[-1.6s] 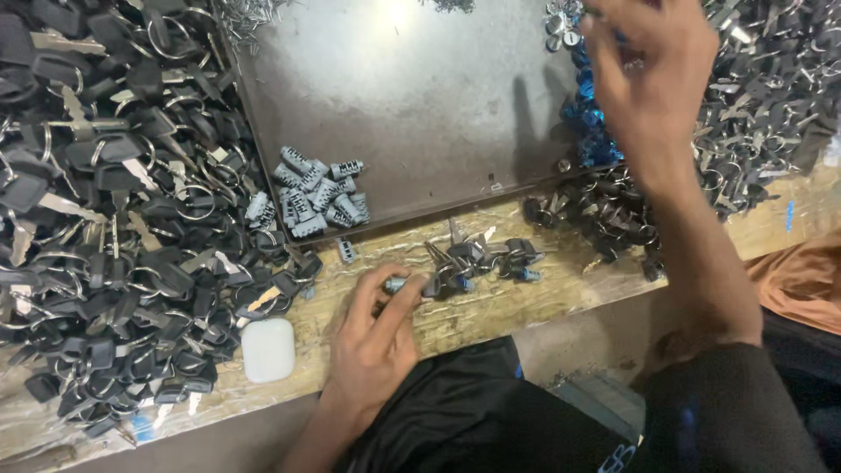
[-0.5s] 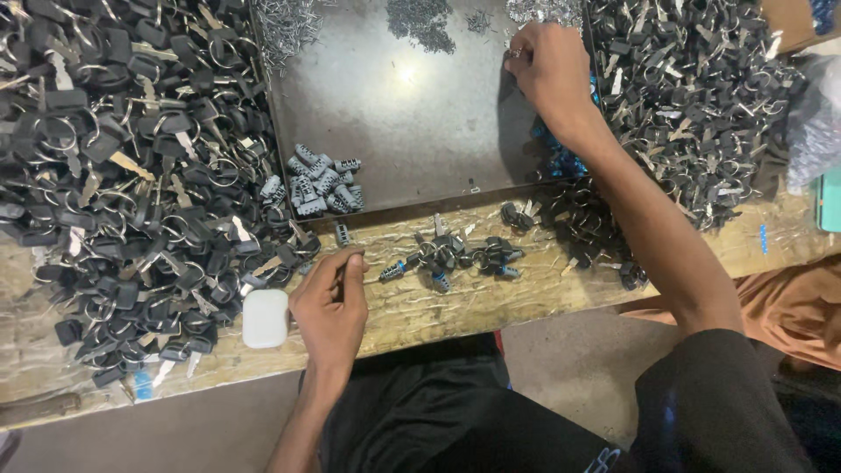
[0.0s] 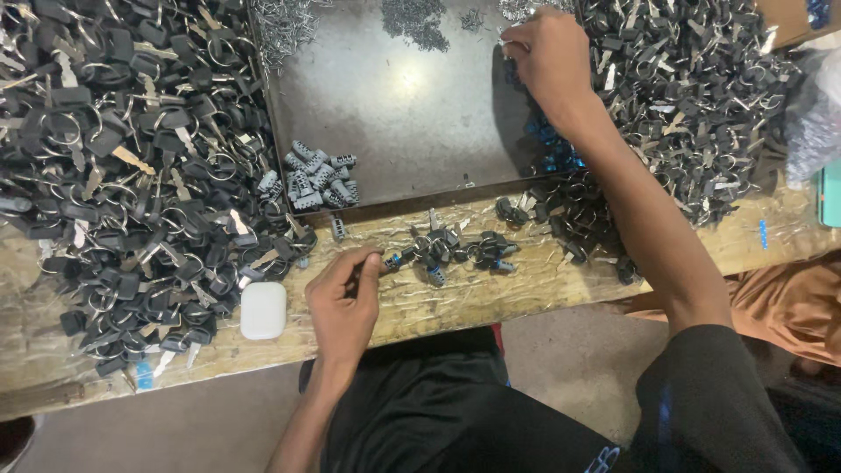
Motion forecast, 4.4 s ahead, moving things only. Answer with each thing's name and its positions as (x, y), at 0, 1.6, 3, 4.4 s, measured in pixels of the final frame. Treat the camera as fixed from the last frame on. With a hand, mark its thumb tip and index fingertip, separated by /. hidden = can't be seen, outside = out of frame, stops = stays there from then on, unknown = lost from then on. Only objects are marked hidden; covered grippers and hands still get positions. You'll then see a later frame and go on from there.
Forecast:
tiny silver lock shutter: (503, 43) hidden hidden (429, 290)
left hand: (374, 258)/(376, 249) (370, 262)/(373, 258) (375, 254)/(379, 249) (418, 296)/(422, 298)
right hand: (502, 41)/(499, 28) (632, 310)/(635, 300) (602, 309)/(600, 302) (441, 286)/(434, 291)

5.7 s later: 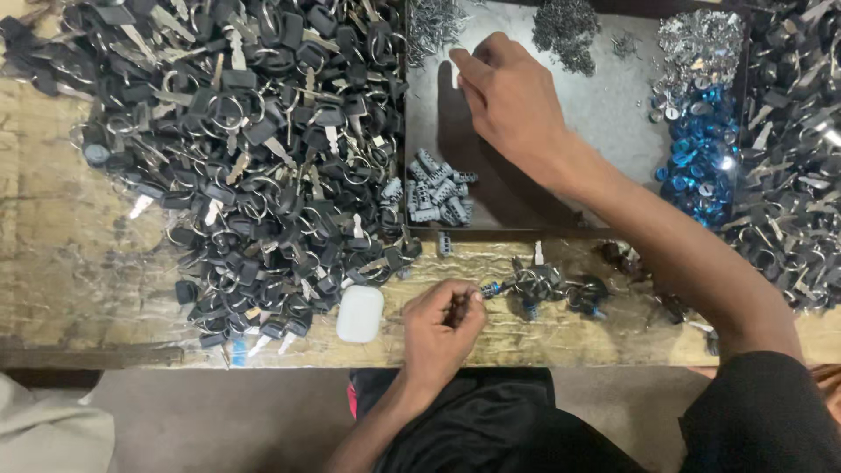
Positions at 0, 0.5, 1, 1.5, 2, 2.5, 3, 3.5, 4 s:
grey slotted lock cylinder: hidden hidden hidden hidden hidden hidden hidden (510, 158) (547, 316)
tiny silver lock shutter: (470, 294) (485, 299) (474, 291) (508, 316) (512, 331) (515, 323) (490, 300) (478, 292) (526, 327)
left hand: (478, 299)/(474, 298) (490, 305)/(484, 302) (478, 295)/(476, 294) (495, 318)/(506, 315) (497, 329)/(506, 323) (500, 324)/(508, 318) (486, 308)/(491, 297) (475, 298)/(478, 300) (514, 320)/(527, 330)
right hand: (466, 85)/(454, 61) (464, 76)/(460, 66) (516, 109)/(523, 110) (514, 323)/(525, 327) (518, 331)/(530, 339) (518, 324)/(528, 327) (507, 306)/(499, 293) (493, 176)/(483, 146) (552, 323)/(562, 298)

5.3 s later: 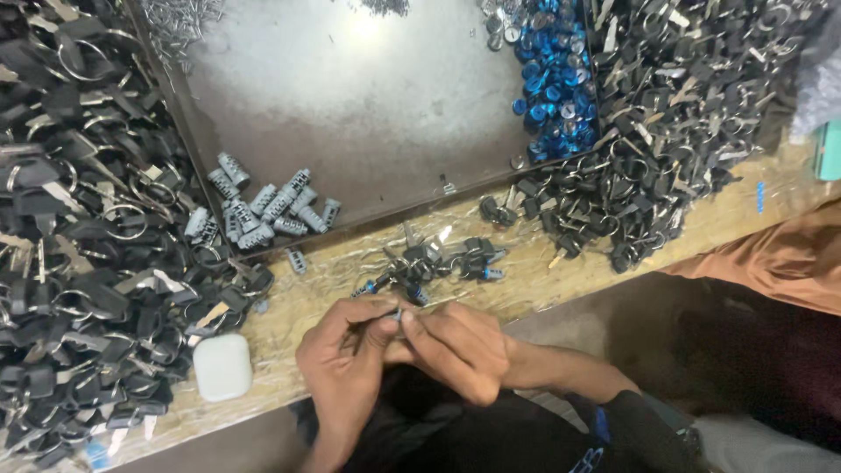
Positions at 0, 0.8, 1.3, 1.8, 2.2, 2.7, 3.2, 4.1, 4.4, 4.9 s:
bunch of black keys with lock cylinders: (431, 265) (431, 265) (431, 265) (431, 265) (431, 265) (396, 294) (437, 255) (424, 289) (412, 284) (395, 291)
grey slotted lock cylinder: (399, 317) (351, 303) (419, 336) (415, 380) (335, 332) (333, 316) (331, 305) (371, 300) (371, 281) (354, 289)
blue metal cap: hidden (475, 129) (424, 329) (419, 355) (336, 326) (334, 312) (332, 299) (375, 295) (373, 278) (357, 286)
left hand: (393, 316)/(389, 310) (346, 304)/(340, 295) (413, 341)/(409, 343) (423, 362)/(427, 355) (339, 328)/(340, 314) (335, 311)/(332, 299) (336, 299)/(334, 289) (379, 299)/(378, 285) (379, 283)/(381, 269) (351, 284)/(358, 281)
right hand: (411, 324)/(417, 307) (503, 143)/(487, 114) (437, 333)/(436, 319) (420, 387)/(424, 354) (435, 300)/(403, 280) (442, 305)/(384, 281) (458, 243)/(433, 223) (442, 279)/(431, 265) (420, 269)/(422, 257) (397, 291)/(402, 281)

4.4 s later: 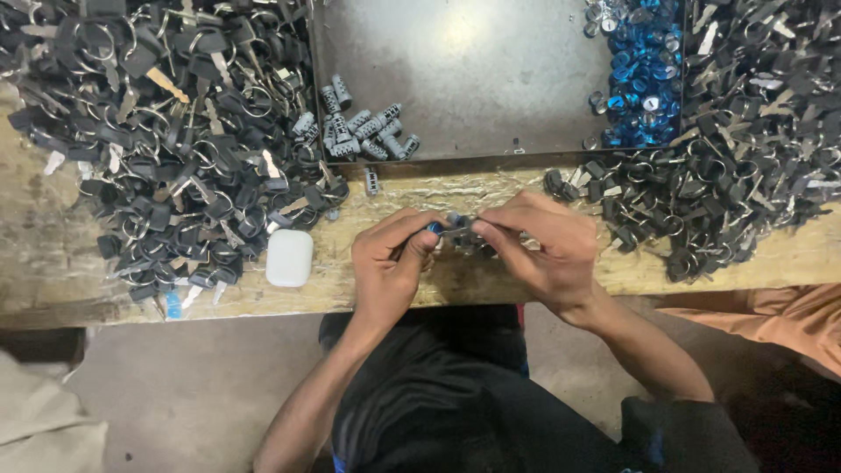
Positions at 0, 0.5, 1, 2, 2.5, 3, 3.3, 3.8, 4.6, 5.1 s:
bunch of black keys with lock cylinders: (470, 235) (458, 229) (446, 229) (452, 237) (463, 216) (468, 225) stops
grey slotted lock cylinder: (431, 230) (413, 237) (411, 244) (428, 251) hidden hidden hidden hidden hidden hidden
blue metal cap: (434, 227) (416, 235) (413, 242) (430, 250) hidden hidden hidden hidden hidden hidden
tiny silver lock shutter: hidden hidden hidden hidden (576, 43) (477, 277) (421, 233) (409, 243) (474, 284) (474, 283)
left hand: (439, 232)/(442, 223) (412, 230)/(417, 232) (409, 239)/(420, 238) (430, 257)/(425, 236) (515, 233)/(485, 196) (475, 278)/(485, 276) (418, 238)/(421, 231) (404, 245)/(406, 237) (464, 285)/(470, 287) (465, 284)/(466, 289)
right hand: (479, 227)/(485, 214) (457, 236)/(465, 221) (453, 232)/(461, 222) (453, 246)/(450, 228) (583, 38)/(596, 38) (508, 275)/(486, 256) (468, 153)/(456, 144) (490, 38)/(486, 25) (491, 285)/(484, 287) (488, 279)/(478, 284)

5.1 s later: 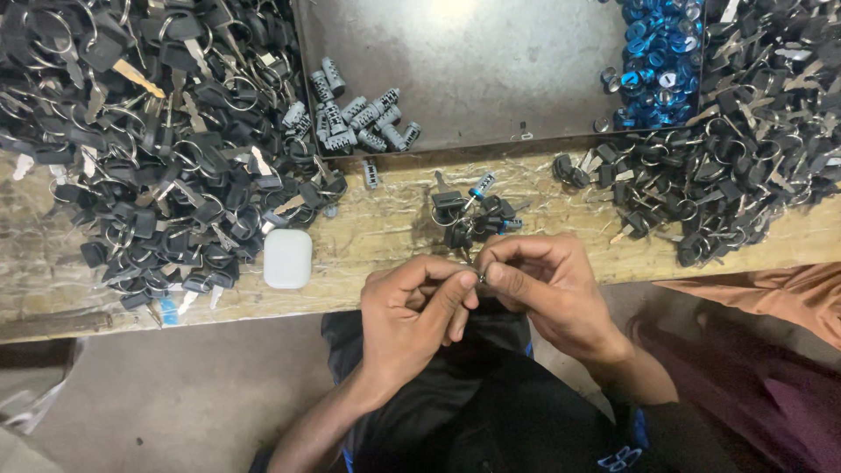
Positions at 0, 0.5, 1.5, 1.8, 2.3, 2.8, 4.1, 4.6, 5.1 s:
grey slotted lock cylinder: hidden hidden hidden hidden hidden hidden (487, 265) (479, 271) (468, 273)
grey slotted lock cylinder: hidden hidden hidden hidden hidden hidden (378, 72) outside outside
tiny silver lock shutter: (480, 276) (453, 245) (437, 227) (437, 234) (469, 267) (461, 266) (468, 261) (465, 262) hidden
left hand: (470, 278)/(472, 282) (450, 253)/(455, 259) (438, 235)/(433, 235) (433, 239)/(442, 243) (459, 269)/(472, 265) (451, 270)/(462, 264) (452, 265)/(463, 276) (455, 269)/(458, 280) (457, 268)/(450, 267)
right hand: (494, 272)/(484, 276) (484, 155)/(481, 147) outside (453, 225)/(455, 219) (476, 273)/(489, 269) (475, 271)/(475, 256) (493, 269)/(489, 241) (485, 281)/(492, 255) (473, 286)/(479, 266)

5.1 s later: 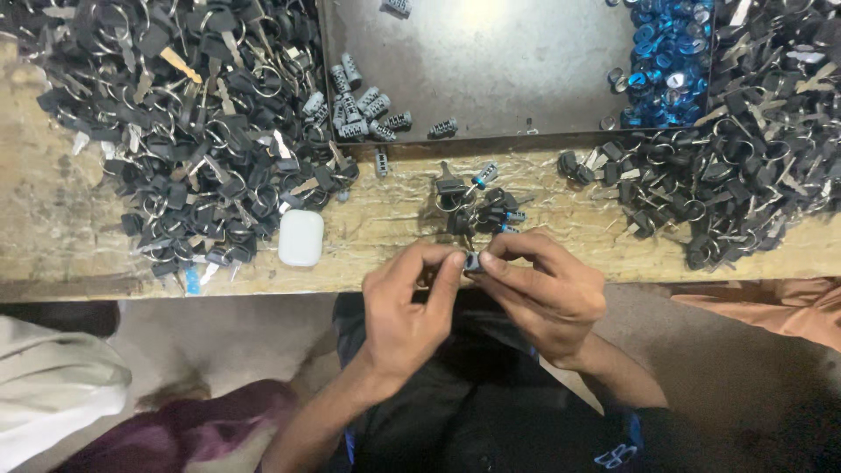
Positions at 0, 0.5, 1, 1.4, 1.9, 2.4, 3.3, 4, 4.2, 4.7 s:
bunch of black keys with lock cylinders: (476, 205) (476, 205) (476, 205) (476, 205) (476, 205) (476, 205) (475, 203) (459, 231) (458, 232) (429, 244)
grey slotted lock cylinder: (472, 263) (421, 247) (418, 242) (424, 247) (436, 256) (471, 321) (403, 240) (436, 242) (439, 243) (373, 234)
blue metal cap: hidden hidden hidden (566, 63) (521, 185) (479, 306) (408, 237) (440, 239) (443, 240) (377, 232)
left hand: (461, 258)/(455, 257) (413, 239)/(414, 235) (411, 238)/(411, 232) (419, 244)/(418, 237) (427, 251)/(429, 243) (476, 305)/(467, 299) (405, 239)/(404, 229) (437, 241)/(441, 226) (439, 243)/(444, 227) (369, 237)/(377, 216)
right hand: (476, 276)/(481, 254) (481, 245)/(492, 207) (611, 21)/(623, 26) (605, 74)/(593, 38) (540, 191)/(535, 176) (486, 312)/(477, 293) (467, 229)/(479, 193) (486, 244)/(488, 231) (464, 243)/(462, 231) (483, 264)/(489, 213)

